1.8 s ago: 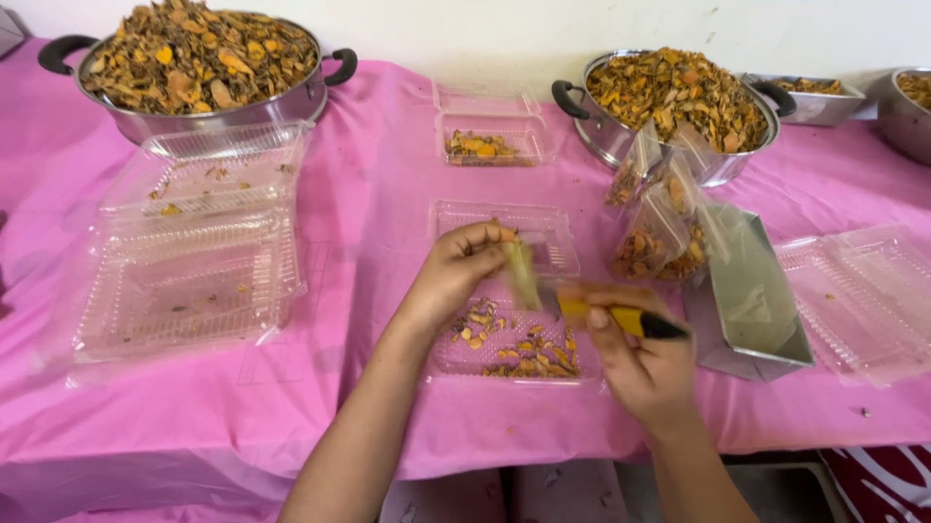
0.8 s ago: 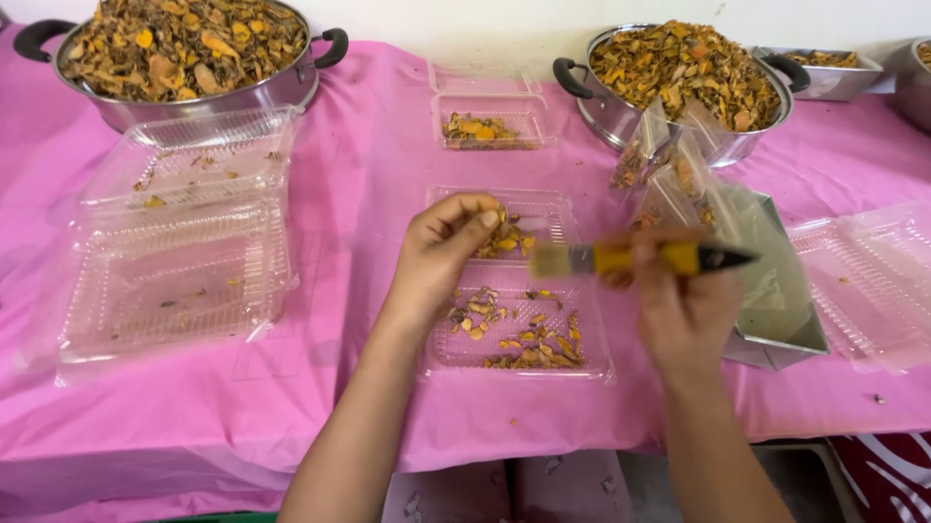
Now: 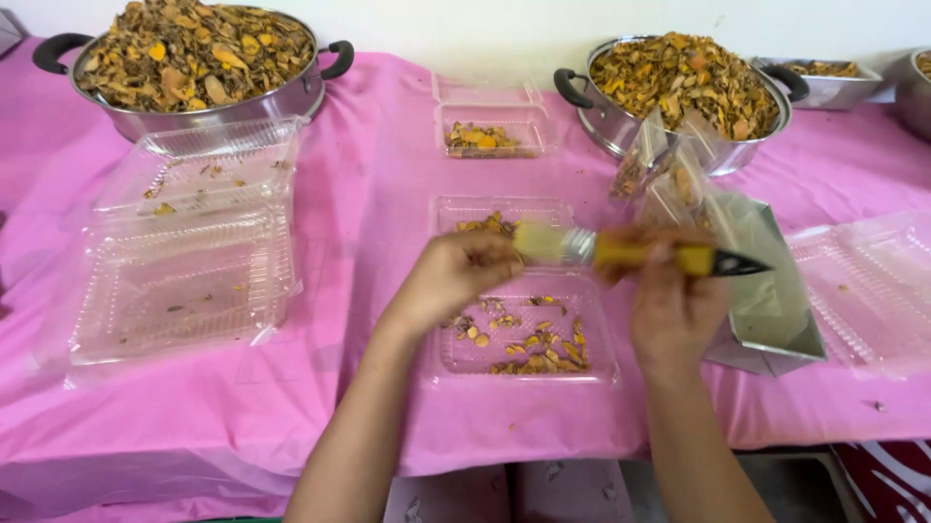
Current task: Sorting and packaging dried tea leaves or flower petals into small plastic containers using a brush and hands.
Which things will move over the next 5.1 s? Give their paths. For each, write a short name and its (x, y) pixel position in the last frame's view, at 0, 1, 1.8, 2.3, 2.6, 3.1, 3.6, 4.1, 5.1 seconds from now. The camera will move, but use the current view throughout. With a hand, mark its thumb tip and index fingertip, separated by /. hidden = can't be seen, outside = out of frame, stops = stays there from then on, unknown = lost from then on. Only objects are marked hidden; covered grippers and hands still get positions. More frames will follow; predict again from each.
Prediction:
yellow-handled paintbrush: (633, 253) (593, 304) (684, 332) (683, 343) (629, 361) (617, 348) (675, 358) (672, 361) (666, 340)
left hand: (517, 273)/(524, 258) (507, 243)/(515, 225) (477, 295)/(466, 307) (486, 301)/(468, 318) (515, 273)/(516, 281) (520, 281)/(526, 279) (468, 270)/(473, 253) (455, 314)/(463, 322) (486, 225)/(493, 218)
right hand: (643, 237)/(630, 240) (603, 292)/(592, 280) (725, 327)/(711, 327) (715, 341)/(707, 337) (648, 378)/(640, 357) (654, 382)/(642, 358) (706, 361)/(692, 346) (700, 367)/(693, 353) (691, 353)/(681, 337)

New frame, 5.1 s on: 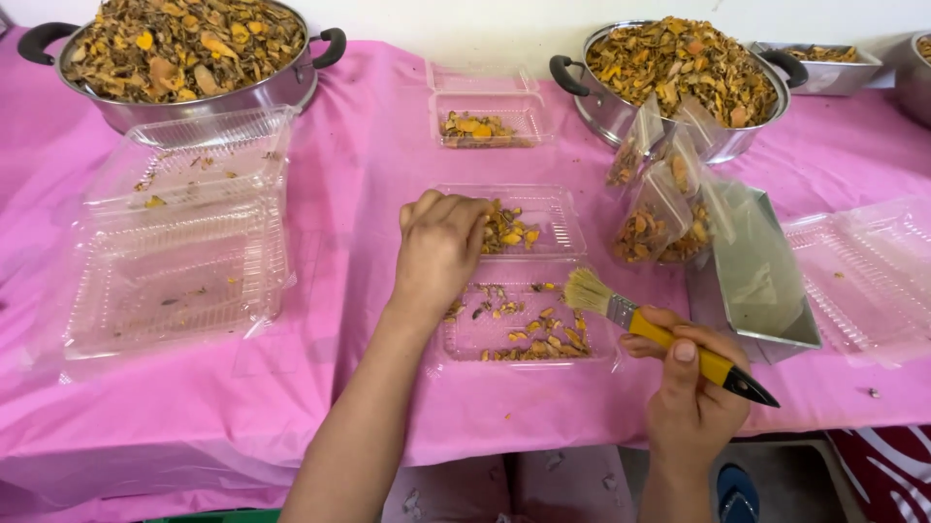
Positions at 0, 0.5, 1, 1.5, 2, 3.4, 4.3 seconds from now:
yellow-handled paintbrush: (659, 334) (672, 336) (652, 346) (645, 336) (686, 343) (701, 344) (626, 332)
left hand: (481, 221)/(488, 214) (537, 359)/(543, 341) (528, 292)/(550, 253) (519, 248)/(520, 209) (532, 333)/(519, 335) (549, 325)/(566, 299) (540, 270)/(541, 268)
right hand: (683, 346)/(674, 330) (710, 341)/(697, 334) (678, 365)/(672, 346) (653, 345)/(637, 331) (715, 357)/(710, 339) (728, 362)/(728, 346) (654, 361)/(639, 344)

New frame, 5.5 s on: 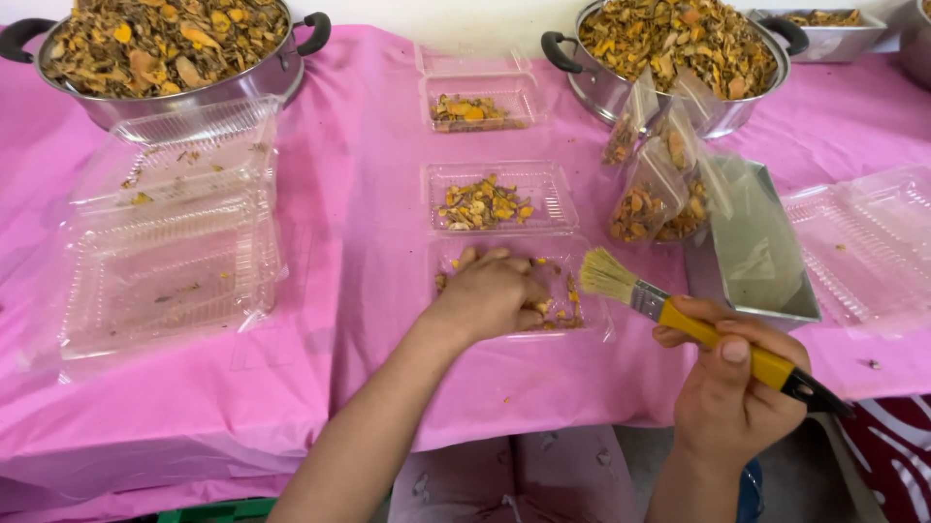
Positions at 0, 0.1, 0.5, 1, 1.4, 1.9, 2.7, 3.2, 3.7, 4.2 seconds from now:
yellow-handled paintbrush: (698, 327) (709, 334) (640, 322) (603, 310) (663, 321) (636, 327) (698, 315) (715, 317) (713, 328) (627, 306)
small dried orange slice: hidden hidden (537, 259) (512, 213) hidden hidden hidden hidden hidden hidden
left hand: (538, 327)/(539, 308) (532, 321)/(519, 321) (535, 257)/(542, 249) (503, 220)/(510, 211) (521, 315)/(516, 298) (524, 266)/(545, 254) (495, 263)/(524, 232) (565, 319)/(560, 293) (555, 318)/(557, 323) (550, 233)/(536, 247)
right hand: (733, 345)/(730, 327) (739, 349)/(735, 330) (644, 331)/(635, 316) (604, 319)/(600, 301) (679, 327)/(669, 312) (642, 327)/(635, 313) (719, 319)/(698, 306) (745, 322)/(728, 311) (739, 333)/(724, 320) (646, 327)/(639, 309)

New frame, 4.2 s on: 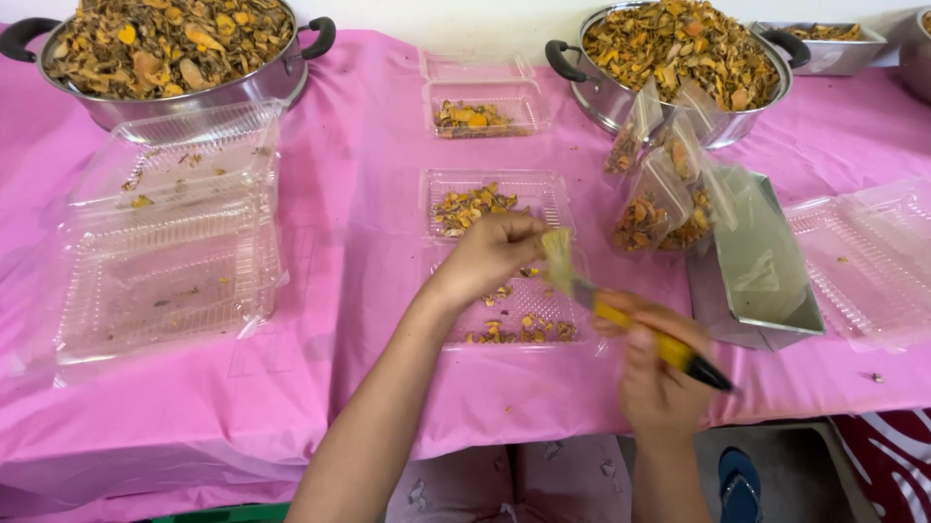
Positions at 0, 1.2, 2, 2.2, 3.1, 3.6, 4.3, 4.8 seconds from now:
yellow-handled paintbrush: (626, 315) (660, 336) (596, 325) (636, 328) (675, 343) (625, 345) (698, 346) (625, 331)
clear clamshell container with dried slices: (500, 254) (519, 263) stops
left hand: (549, 241)/(535, 255) (471, 291)/(476, 297) (534, 239)/(537, 230) (538, 239)/(544, 238) (518, 291)/(526, 297) (522, 287)/(551, 249) (501, 317)/(517, 303) (531, 279)/(543, 276)
right hand: (644, 337)/(638, 319) (678, 348)/(676, 331) (603, 343)/(598, 322) (649, 340)/(644, 323) (699, 369)/(692, 347) (642, 354)/(633, 332) (727, 354)/(714, 337) (647, 350)/(640, 333)

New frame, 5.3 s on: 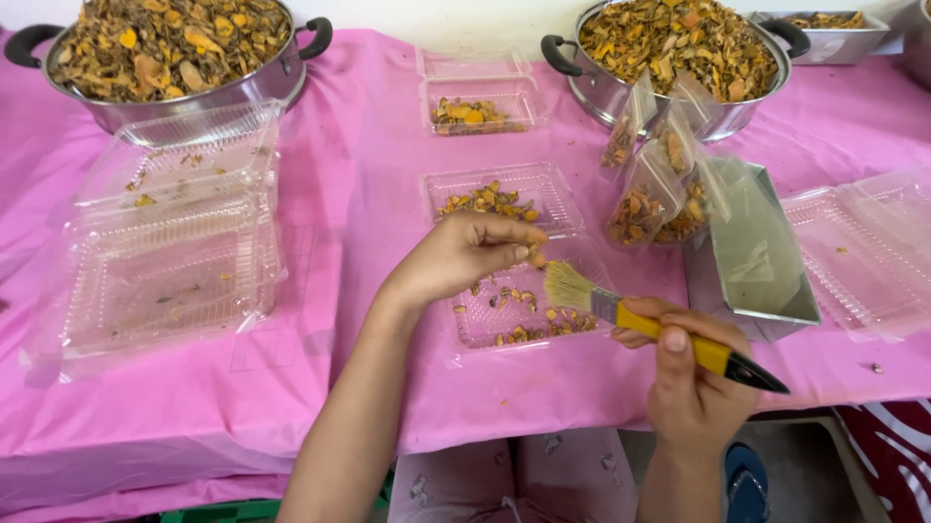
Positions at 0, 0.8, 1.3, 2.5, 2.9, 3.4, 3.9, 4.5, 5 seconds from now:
yellow-handled paintbrush: (655, 328) (685, 326) (621, 324) (615, 326) (611, 329) (679, 332) (631, 322) (723, 340) (685, 336)
left hand: (528, 251)/(545, 234) (533, 318)/(519, 304) (531, 258)/(548, 248) (515, 284)/(503, 282) (507, 233)/(509, 234) (499, 286)/(504, 290) (517, 224)/(526, 221) (584, 339)/(590, 331) (562, 261)/(582, 244)
right hand: (674, 331)/(660, 315) (715, 336)/(699, 321) (637, 331)/(628, 315) (641, 339)/(622, 324) (623, 335)/(614, 320) (705, 343)/(695, 328) (652, 334)/(642, 312) (763, 354)/(759, 338) (712, 356)/(709, 339)

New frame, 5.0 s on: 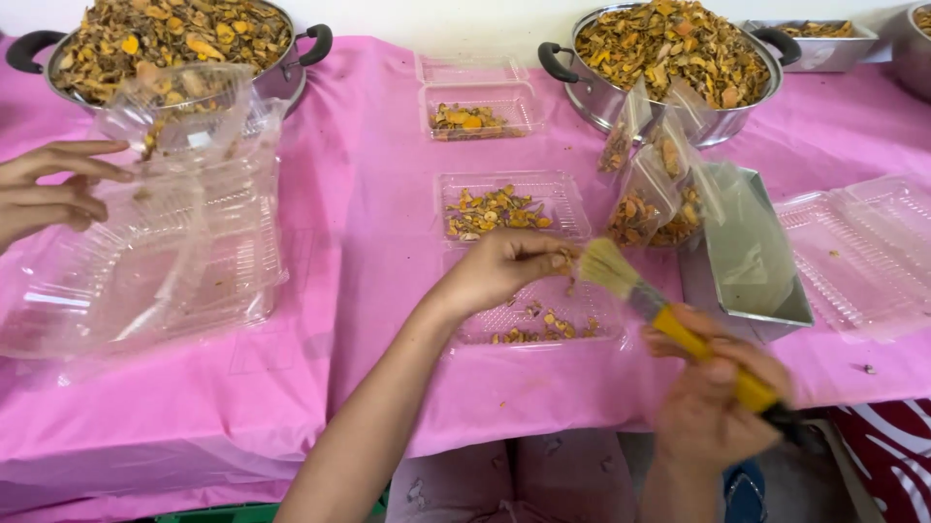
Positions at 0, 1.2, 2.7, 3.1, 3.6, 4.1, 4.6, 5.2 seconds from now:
yellow-handled paintbrush: (684, 333) (736, 365) (659, 343) (618, 334) (700, 339) (641, 329) (658, 335) (703, 343)
left hand: (562, 260)/(582, 243) (550, 317)/(546, 323) (540, 289)/(534, 294) (535, 235)/(540, 232) (535, 328)/(568, 321) (558, 277)/(555, 281) (470, 202)/(485, 192) (521, 343)/(541, 343)
right hand: (711, 351)/(708, 335) (778, 384)/(779, 368) (691, 360)/(681, 339) (635, 340)/(621, 323) (731, 348)/(725, 331) (671, 348)/(652, 331) (679, 345)/(664, 330) (735, 356)/(725, 340)

